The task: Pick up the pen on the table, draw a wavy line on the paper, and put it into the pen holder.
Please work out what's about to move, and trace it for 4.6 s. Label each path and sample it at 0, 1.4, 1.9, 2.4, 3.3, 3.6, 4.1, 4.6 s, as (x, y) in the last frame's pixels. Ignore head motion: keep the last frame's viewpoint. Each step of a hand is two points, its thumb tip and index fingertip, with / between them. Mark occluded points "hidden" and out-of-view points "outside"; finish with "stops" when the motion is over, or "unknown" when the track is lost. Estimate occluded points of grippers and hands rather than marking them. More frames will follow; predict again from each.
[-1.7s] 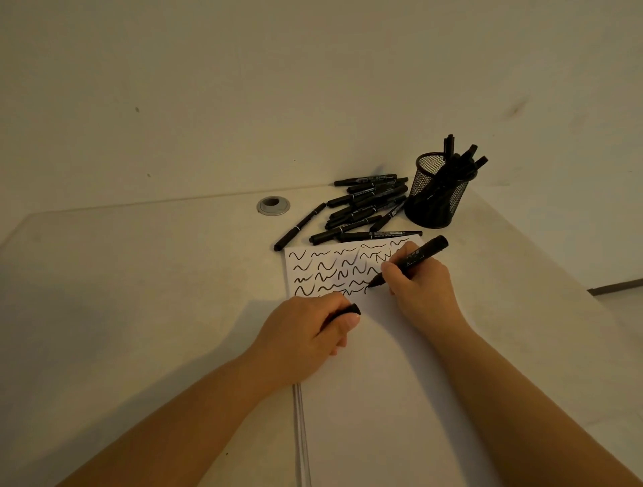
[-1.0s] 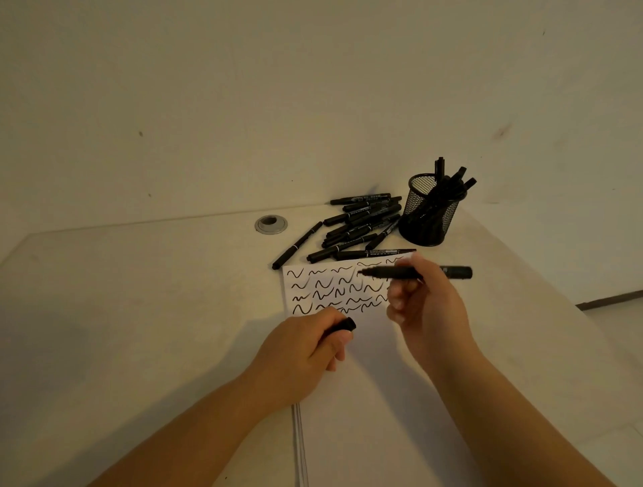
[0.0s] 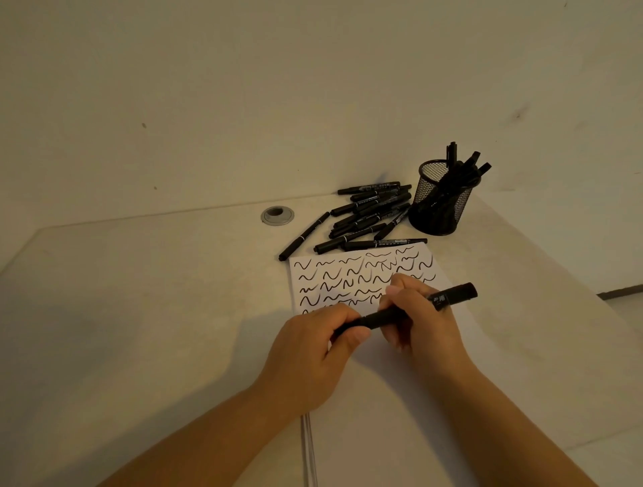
thick black marker: (404, 312) (352, 265) (399, 237) (488, 132) hidden hidden hidden hidden
slim black marker: hidden hidden hidden hidden (361, 186) (370, 154) (416, 276) (447, 296)
slim black marker cap: hidden hidden hidden hidden hidden hidden (363, 302) (383, 340)
left hand: (367, 327)/(366, 332) (321, 283)/(332, 316) (375, 218)/(386, 273) (340, 196)/(342, 202) (332, 182)/(325, 184) (339, 169)/(339, 166) (378, 301)/(381, 312) (384, 332)/(366, 374)
right hand: (385, 288)/(386, 318) (377, 276)/(379, 301) (400, 245)/(395, 230) (481, 122)/(501, 104) (452, 159)/(452, 148) (426, 177)/(423, 177) (393, 269)/(374, 281) (438, 277)/(421, 302)

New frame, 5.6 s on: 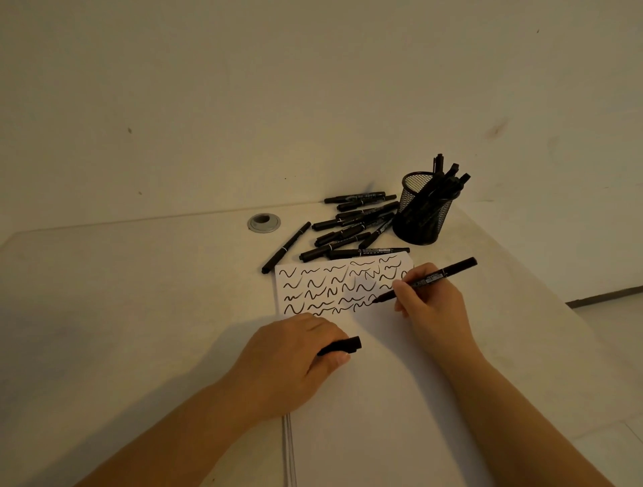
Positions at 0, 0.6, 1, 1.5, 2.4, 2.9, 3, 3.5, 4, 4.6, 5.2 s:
slim black marker: (426, 280) (452, 274) (420, 290) (407, 299) (373, 311) (358, 297) (350, 298) (398, 203) (430, 162) hidden hidden
slim black marker: (286, 248) (286, 248) (286, 248) (286, 248) (286, 248) (286, 248) (286, 248) (286, 248) (285, 244) (282, 241) (310, 220)
slim black marker cap: (343, 346) (340, 342) (331, 328) (330, 327) (327, 329) (320, 315) (316, 313) hidden hidden hidden hidden
left hand: (348, 348)/(353, 334) (345, 343)/(347, 335) (340, 333)/(324, 351) (338, 332)/(324, 352) (335, 324)/(329, 351) (338, 310)/(329, 336) (333, 310)/(322, 334) (295, 245)/(295, 249) (272, 252)/(263, 250) (255, 242)/(253, 245) (272, 250)/(277, 253)
right hand: (394, 279)/(398, 285) (416, 267)/(421, 270) (408, 274)/(395, 283) (392, 288)/(394, 304) (362, 312)/(362, 317) (366, 292)/(367, 321) (348, 303)/(353, 304) (377, 214)/(379, 197) (435, 153)/(445, 117) (423, 185)/(426, 166) (344, 250)/(335, 246)

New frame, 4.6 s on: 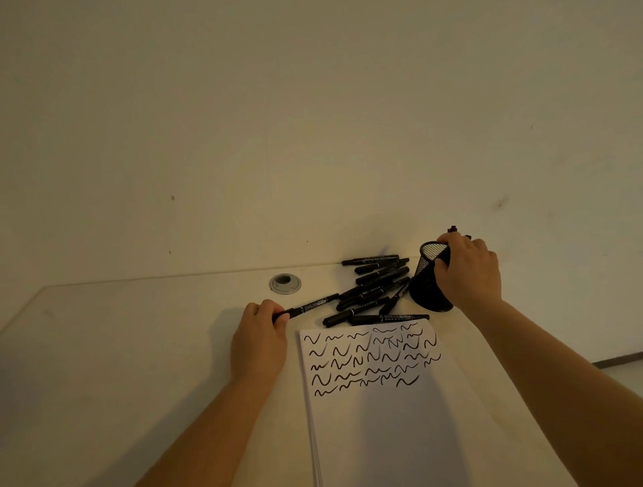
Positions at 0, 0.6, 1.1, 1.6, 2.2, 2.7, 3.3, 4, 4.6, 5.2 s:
slim black marker: (306, 306) (343, 293) (434, 400) (532, 350) (375, 381) (398, 376) (387, 381) (355, 404) (356, 405) (354, 399)
slim black marker cap: hidden hidden (395, 435) (334, 441) (329, 450) (323, 441) (309, 424) (308, 431) (310, 433) (318, 426)
left hand: (281, 307)/(278, 310) (306, 322)/(312, 326) (395, 426)/(403, 479) (349, 453)/(340, 446) (341, 454)/(338, 446) (333, 448)/(332, 453) (320, 429)/(319, 442) (323, 431)/(327, 454) (317, 430)/(325, 463) (313, 423)/(316, 460)
right hand: (442, 258)/(443, 239) (380, 327)/(371, 322) (401, 391)/(384, 423) (490, 335)/(475, 344) (344, 388)/(346, 392) (362, 369)/(364, 370) (373, 372)/(372, 385) (339, 409)/(340, 407) (345, 411)/(339, 412) (333, 404)/(334, 409)

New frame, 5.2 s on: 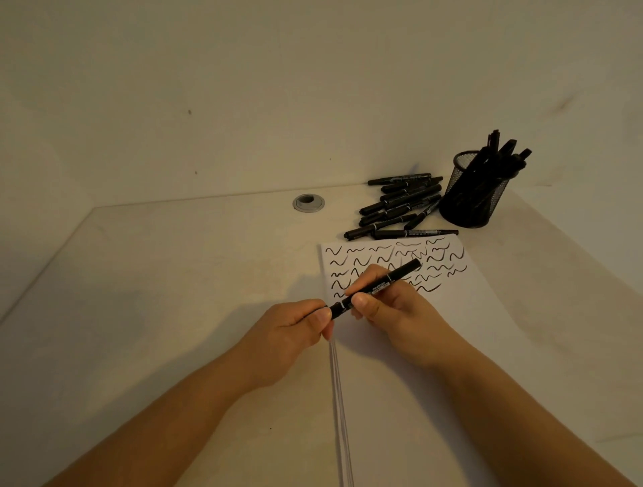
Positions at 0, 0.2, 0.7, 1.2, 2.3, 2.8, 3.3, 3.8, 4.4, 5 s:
slim black marker: (367, 291) (372, 274) (459, 247) (591, 69) hidden hidden hidden hidden hidden hidden
slim black marker: (380, 226) (380, 226) (380, 226) (387, 223) (374, 186) (410, 248) (448, 290) (423, 261) (414, 274) (425, 258)
slim black marker cap: (331, 312) (334, 296) hidden hidden hidden hidden hidden hidden hidden hidden
slim black marker cap: hidden hidden hidden hidden hidden (367, 269) (332, 313) (325, 282) (317, 283) (324, 292)
left hand: (326, 310)/(328, 339) (335, 286)/(343, 321) (445, 223)/(435, 275) (373, 215)/(367, 210) (367, 195)/(366, 199) (378, 263)/(379, 283) (330, 313)/(329, 337) (329, 283)/(339, 285) (320, 282)/(333, 292) (331, 293)/(333, 300)
right hand: (346, 295)/(346, 298) (358, 271)/(358, 296) (444, 264)/(443, 247) (602, 58)/outside (455, 169)/(449, 176) (409, 235)/(392, 253) (427, 270)/(423, 292) (391, 264)/(387, 275) (383, 279)/(385, 285) (411, 244)/(390, 253)

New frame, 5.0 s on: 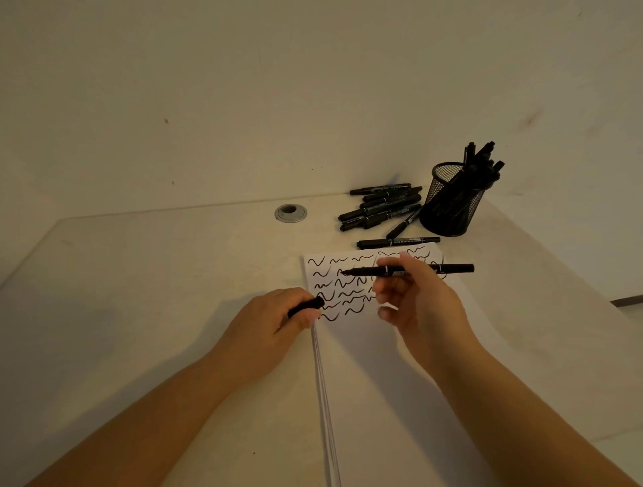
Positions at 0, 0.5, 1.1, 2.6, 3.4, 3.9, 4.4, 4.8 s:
slim black marker: (408, 270) (396, 297) (359, 305) (384, 273) (502, 128) hidden hidden hidden
thick black marker: hidden hidden hidden hidden hidden (390, 196) (382, 190) (422, 168)
left hand: (316, 307)/(318, 314) (324, 318)/(331, 317) (325, 314)/(330, 329) (337, 274)/(345, 302) (368, 188)/(360, 191) (370, 193)/(365, 190) (370, 189)/(361, 196) (400, 179)/(397, 188)
right hand: (395, 256)/(374, 265) (386, 284)/(386, 296) (347, 303)/(353, 309) (368, 302)/(358, 280) (492, 130)/(512, 85) (467, 143)/(459, 148) (464, 167)/(463, 150) (453, 178)/(447, 161)

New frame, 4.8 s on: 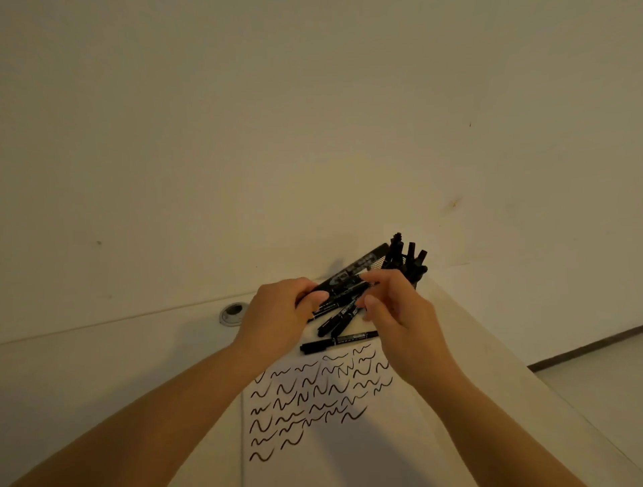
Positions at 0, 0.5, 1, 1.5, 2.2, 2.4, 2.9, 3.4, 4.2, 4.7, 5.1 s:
thick black marker: (345, 274) (355, 435) outside outside (360, 387) (362, 399) (355, 400) (362, 406) (331, 445) (337, 455) (343, 455)
thick black marker cap: hidden hidden hidden hidden outside outside outside (280, 482) (277, 486) outside outside
left hand: (323, 288)/(323, 294) (309, 455)/(311, 431) outside outside outside outside outside outside outside outside outside
right hand: (365, 292)/(354, 280) (326, 410)/(334, 446) outside outside (331, 390)/(327, 401) (334, 405)/(332, 415) (325, 402)/(327, 411) (353, 390)/(339, 414) (320, 434)/(329, 451) (324, 437)/(328, 468) (324, 437)/(330, 468)

